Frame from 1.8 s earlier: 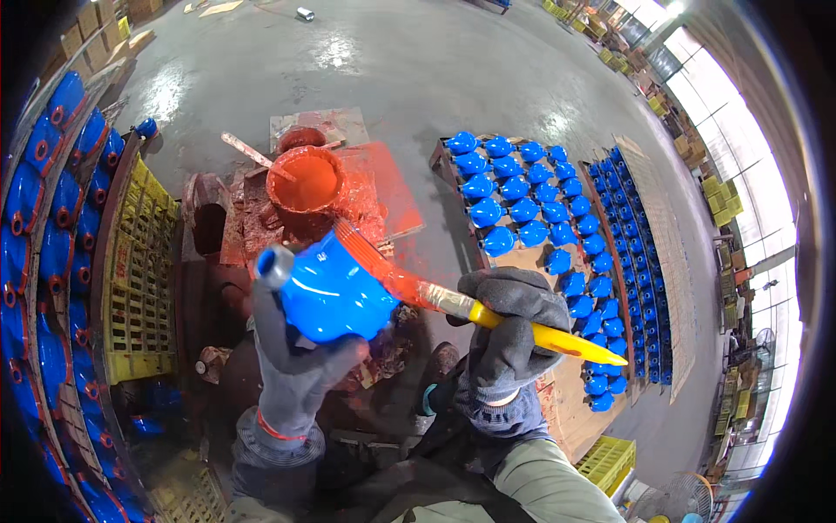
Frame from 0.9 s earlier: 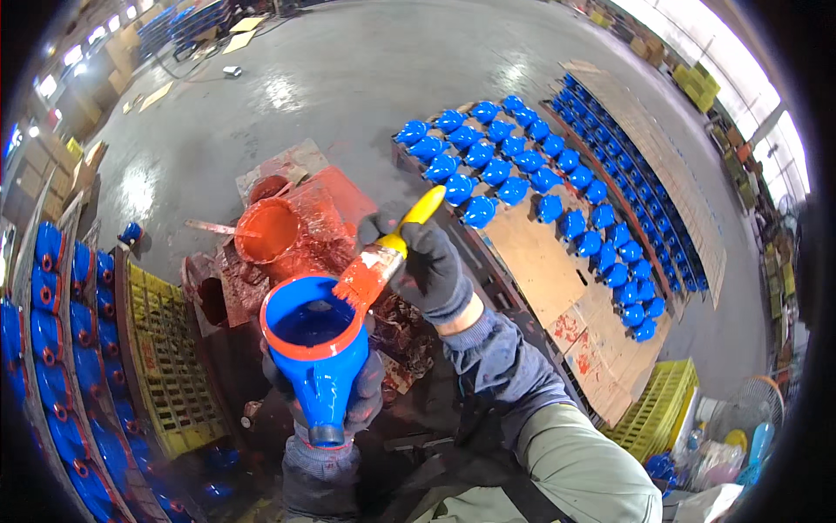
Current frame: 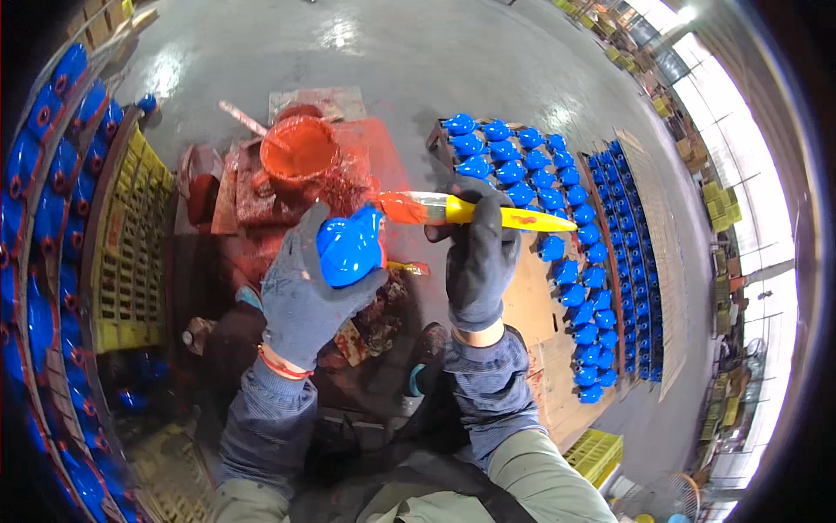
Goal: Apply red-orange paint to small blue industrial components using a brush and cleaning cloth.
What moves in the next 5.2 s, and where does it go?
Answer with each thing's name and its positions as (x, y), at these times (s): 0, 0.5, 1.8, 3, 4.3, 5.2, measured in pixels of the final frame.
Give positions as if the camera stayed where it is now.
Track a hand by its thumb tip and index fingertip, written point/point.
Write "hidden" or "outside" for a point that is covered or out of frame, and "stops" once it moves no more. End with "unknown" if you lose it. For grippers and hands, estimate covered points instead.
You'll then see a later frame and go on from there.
yellow-handled paintbrush: (457, 209) (443, 212) (432, 221) (454, 342) (424, 398) (572, 375)
blue valve housing: (350, 247) (356, 256) (362, 270) (367, 236) (358, 336) hidden
left hand: (370, 266)/(326, 212) (368, 271)/(336, 221) (380, 283)/(350, 234) (307, 223)/(374, 208) (366, 353)/(342, 320) unknown
right hand: (476, 204)/(459, 188) (449, 203)/(443, 195) (423, 208)/(423, 203) (467, 353)/(450, 323) (435, 408)/(439, 392) (573, 389)/(574, 373)

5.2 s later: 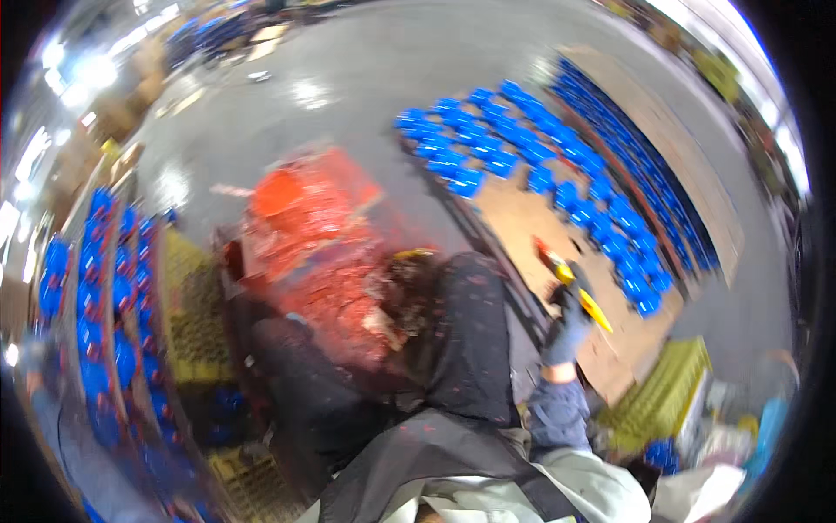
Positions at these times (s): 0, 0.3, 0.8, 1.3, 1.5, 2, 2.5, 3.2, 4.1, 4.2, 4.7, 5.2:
yellow-handled paintbrush: (564, 273) (553, 288) (612, 329) (637, 333) (629, 341) (577, 341) (486, 287) (301, 185) (317, 168) (330, 156) (311, 194) (313, 199)
blue valve housing: (648, 303) (648, 303) (648, 303) (648, 303) (640, 312) (574, 333) (372, 263) (177, 258) (199, 236) (208, 228) (230, 208) (238, 218)
left hand: (65, 292)/(35, 272) (207, 325)/(174, 283) (286, 340)/(260, 314) (263, 341)/(240, 328) (266, 342)/(247, 324) (306, 331)/(293, 307) (313, 250)/(378, 213) (164, 288)/(175, 253) (243, 263)/(205, 244) (280, 261)/(215, 239) (311, 263)/(245, 229) (255, 249)/(260, 226)
right hand: (571, 286)/(569, 271) (550, 286)/(554, 276) (604, 317)/(613, 318) (632, 318)/(638, 332) (623, 332)/(632, 336) (566, 339)/(577, 336) (442, 325)/(456, 298) (306, 185)/(304, 177) (334, 155)/(321, 154) (351, 145)/(334, 142) (312, 194)/(322, 182) (312, 198)/(325, 185)

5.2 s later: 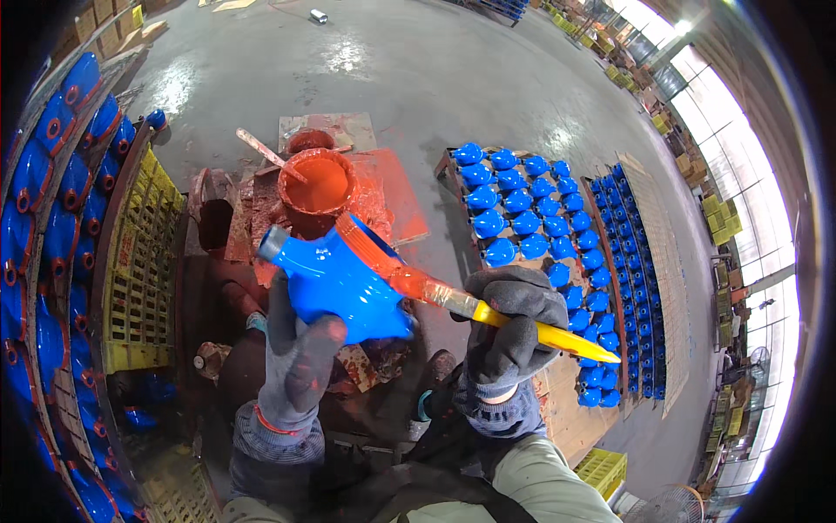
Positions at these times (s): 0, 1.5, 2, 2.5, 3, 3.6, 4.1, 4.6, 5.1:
yellow-handled paintbrush: (483, 311) (483, 243) (454, 261) (442, 242) (489, 228) (446, 261) (415, 243) (388, 228) (457, 352)
blue valve housing: (342, 282) (427, 351) (382, 300) (373, 316) (391, 325) (381, 316) (366, 337) (415, 318) (353, 281)
left hand: (330, 323)/(311, 249) (339, 323)/(428, 319) (401, 323)/(356, 259) (313, 285)/(370, 271) (354, 327)/(364, 277) (394, 315)/(368, 273) (354, 298)/(410, 288) (354, 319)/(398, 277) (314, 280)/(349, 243)
right hand: (510, 333)/(493, 287) (513, 234)/(486, 227) (455, 245)/(452, 238) (459, 236)/(429, 228) (513, 225)/(478, 215) (451, 246)/(447, 238) (419, 252)/(389, 255) (391, 283)/(388, 250) (482, 350)/(456, 339)

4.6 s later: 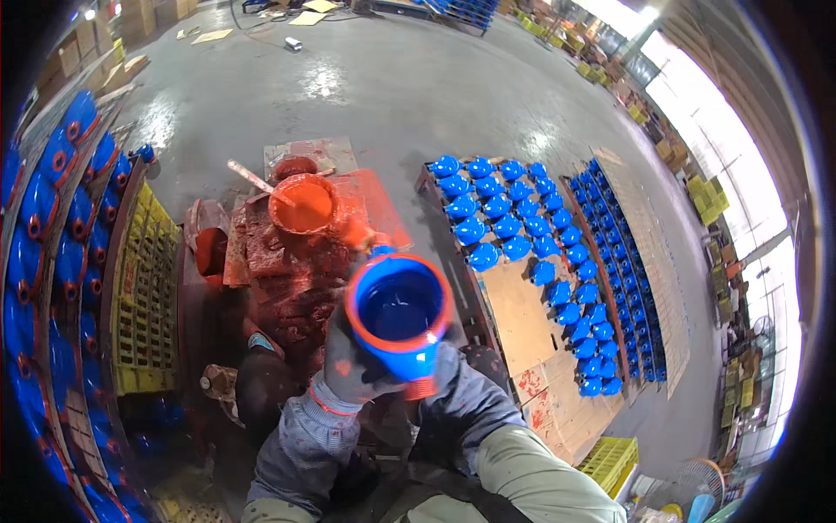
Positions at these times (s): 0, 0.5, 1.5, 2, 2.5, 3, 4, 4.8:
yellow-handled paintbrush: (370, 239) (446, 349) (425, 376) (445, 387) (500, 400) (545, 405) (538, 428) (537, 410)
blue valve housing: (398, 314) (344, 284) (309, 358) hidden hidden hidden hidden hidden
blue valve housing: (590, 386) (590, 386) (590, 386) (590, 386) (590, 386) (590, 386) (551, 408) (476, 390)
left hand: (345, 319)/(382, 281) (307, 288)/(336, 255) (325, 392)/(273, 329) unknown
right hand: (377, 288)/(373, 260) (469, 344)/(444, 338) (443, 376)/(437, 367) (445, 385)/(439, 371) (492, 414)/(500, 385) (537, 395)/(544, 394) (541, 416)/(546, 419) (496, 431)/(512, 408)

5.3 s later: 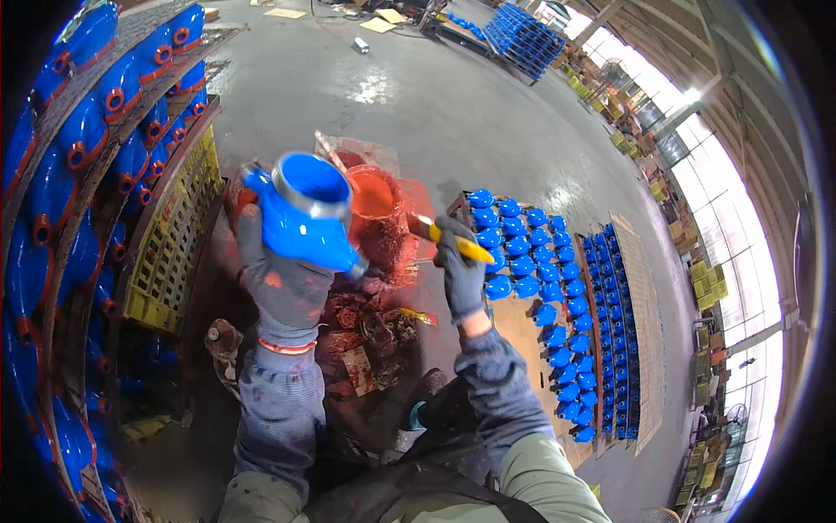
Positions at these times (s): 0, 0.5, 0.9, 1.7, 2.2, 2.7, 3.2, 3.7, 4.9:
yellow-handled paintbrush: (441, 235) (422, 208) (446, 224) (528, 286) (519, 280) (501, 255) (494, 259) (506, 243) (487, 239)
blue valve housing: (304, 213) (268, 183) (356, 207) (473, 244) (452, 241) (462, 261) (515, 320) (451, 265) (438, 262)
left hand: (246, 221)/(284, 182) (217, 215)/(262, 176) (338, 256)/(314, 207) (439, 319)/(405, 244) (387, 257)/(404, 237) (347, 254)/(439, 274) (403, 303)/(479, 353) (435, 286)/(405, 252) (366, 260)/(404, 254)
right hand: (444, 239)/(442, 225) (425, 207)/(420, 202) (469, 222)/(451, 214) (548, 296)/(530, 274) (545, 281)/(523, 273) (522, 250)/(501, 244) (508, 251)/(495, 242) (524, 241)/(504, 230) (502, 242)/(484, 228)

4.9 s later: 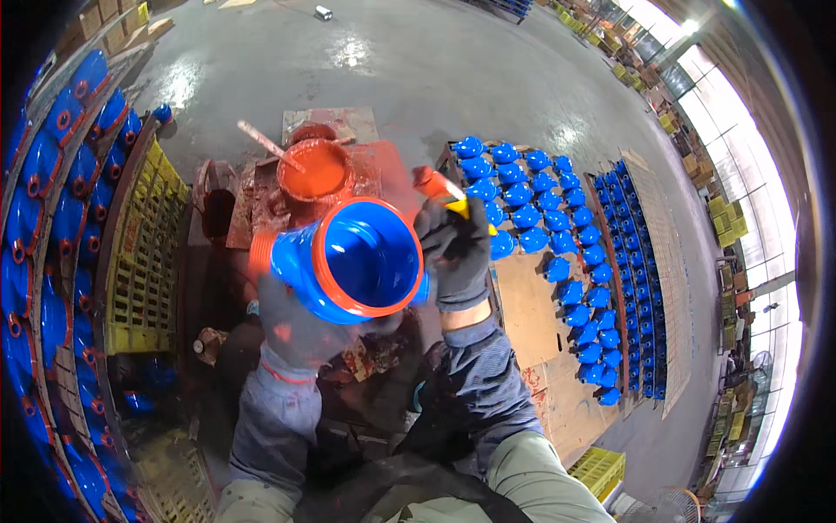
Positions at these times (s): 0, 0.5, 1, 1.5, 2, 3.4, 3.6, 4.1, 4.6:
yellow-handled paintbrush: (456, 203) (424, 226) (443, 220) (363, 218) (427, 228) (450, 367) (438, 382) (448, 406) (436, 423)
blue valve housing: (350, 264) (371, 283) (365, 298) (369, 297) (380, 273) (322, 239) (303, 237) (355, 413) (349, 412)
left hand: (288, 264)/(346, 241) (381, 302)/(356, 252) (339, 282)/(362, 260) (337, 263)/(401, 251) (402, 291)/(363, 241) (251, 231)/(329, 199) (253, 232)/(308, 206) (357, 423)/(333, 410) (361, 427)/(335, 407)
right hand: (476, 204)/(450, 190) (411, 220)/(411, 212) (460, 208)/(435, 207) (419, 216)/(390, 225) (409, 230)/(416, 207) (444, 365)/(450, 351) (440, 380)/(436, 367) (458, 408)/(450, 391) (447, 421)/(432, 411)

